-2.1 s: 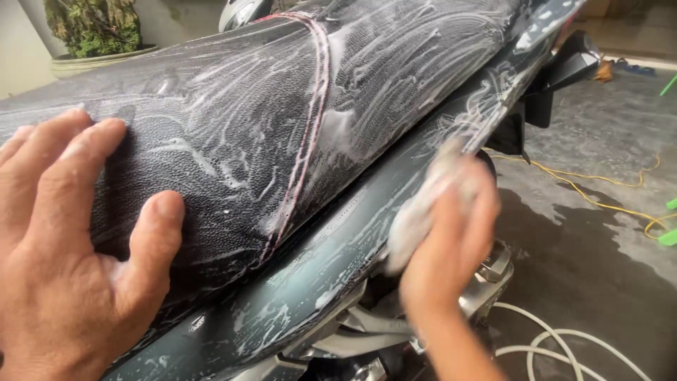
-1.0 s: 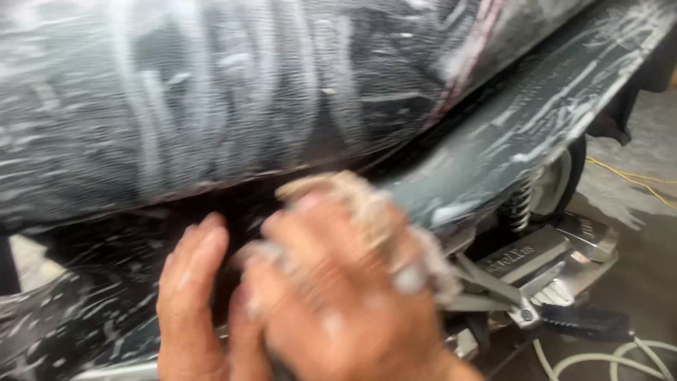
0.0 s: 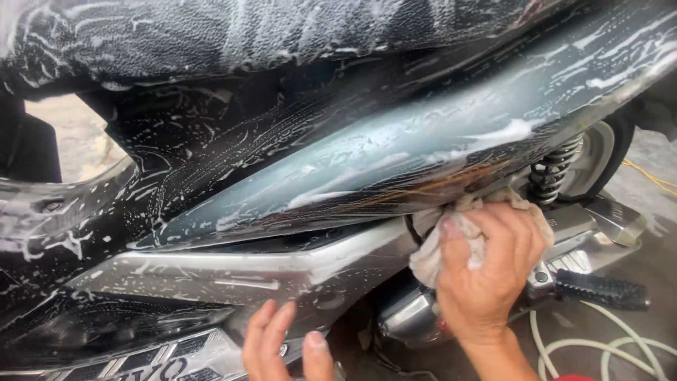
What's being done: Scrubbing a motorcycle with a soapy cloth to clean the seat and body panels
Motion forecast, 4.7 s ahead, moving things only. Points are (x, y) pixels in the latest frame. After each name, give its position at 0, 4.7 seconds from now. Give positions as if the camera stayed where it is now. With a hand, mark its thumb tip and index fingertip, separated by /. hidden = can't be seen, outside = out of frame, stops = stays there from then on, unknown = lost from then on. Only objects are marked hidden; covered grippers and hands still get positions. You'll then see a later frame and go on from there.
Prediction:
soapy off-white cloth: (471, 235) outside
left hand: (316, 333)/(289, 310) (538, 28)/outside
right hand: (448, 231)/(467, 217) outside

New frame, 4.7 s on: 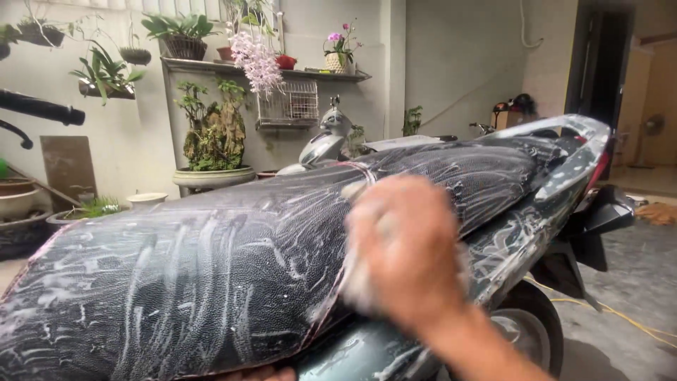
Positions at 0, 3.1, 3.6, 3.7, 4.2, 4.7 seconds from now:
soapy off-white cloth: (379, 249) outside (14, 303) (63, 258) (349, 254) (304, 290)
left hand: (303, 361)/(305, 329) outside (11, 278)/(13, 234) (86, 270)/(82, 224) (381, 295)/(348, 150) (283, 212)/(229, 111)

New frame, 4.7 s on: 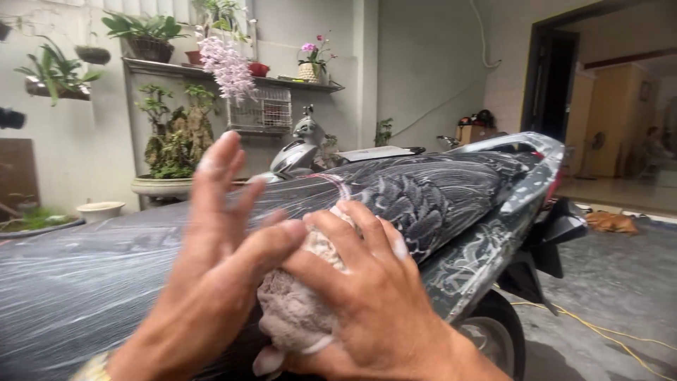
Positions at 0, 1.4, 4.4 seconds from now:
soapy off-white cloth: (307, 296) (468, 193) (415, 370)
left hand: (296, 225)/(237, 132) (178, 271)/(170, 220) outside
right hand: (280, 349)/(275, 241) (425, 158)/(427, 171) outside/(434, 333)

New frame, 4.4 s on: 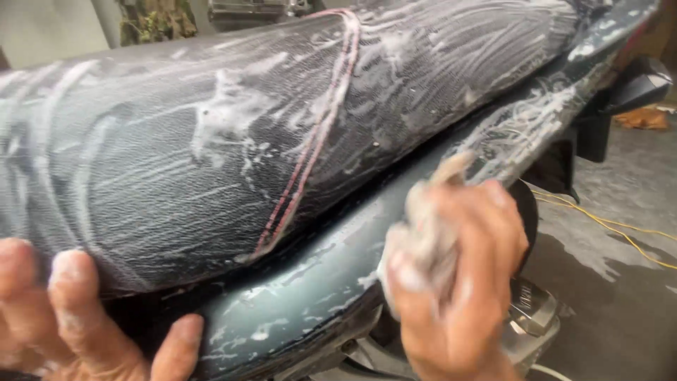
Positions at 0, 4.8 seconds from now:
soapy off-white cloth: (428, 233) outside
left hand: (155, 335)/(72, 268) outside

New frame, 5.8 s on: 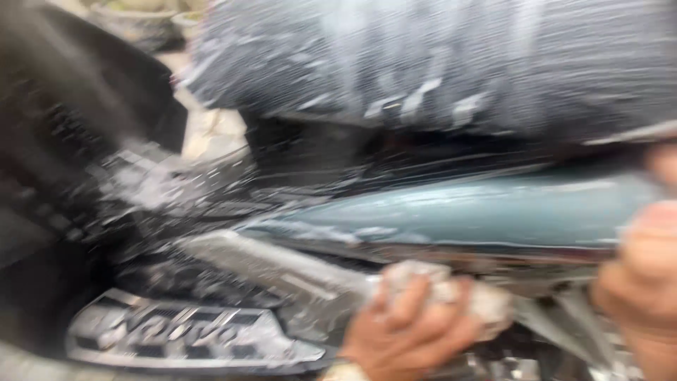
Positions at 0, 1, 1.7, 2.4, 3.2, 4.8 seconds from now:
soapy off-white cloth: (444, 296) (636, 325) (623, 344) outside outside outside
left hand: (450, 325)/(480, 307) (674, 372)/outside (586, 363)/(646, 328) outside outside outside/(610, 351)
right hand: (673, 203)/(655, 170) (510, 379)/outside (575, 337)/(612, 299) (645, 351)/(663, 314) outside outside

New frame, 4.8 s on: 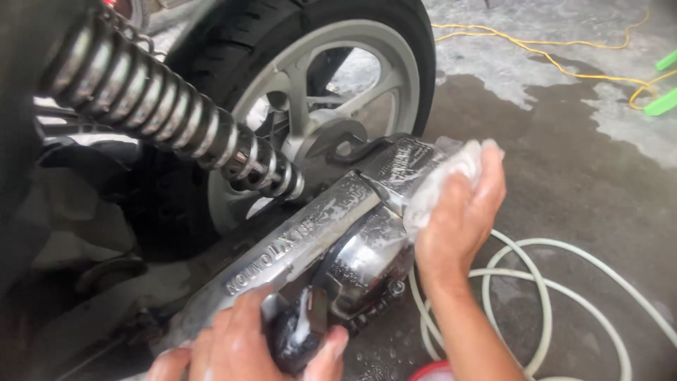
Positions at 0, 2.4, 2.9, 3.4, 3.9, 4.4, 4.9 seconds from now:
left hand: (352, 333)/(277, 294) outside unknown

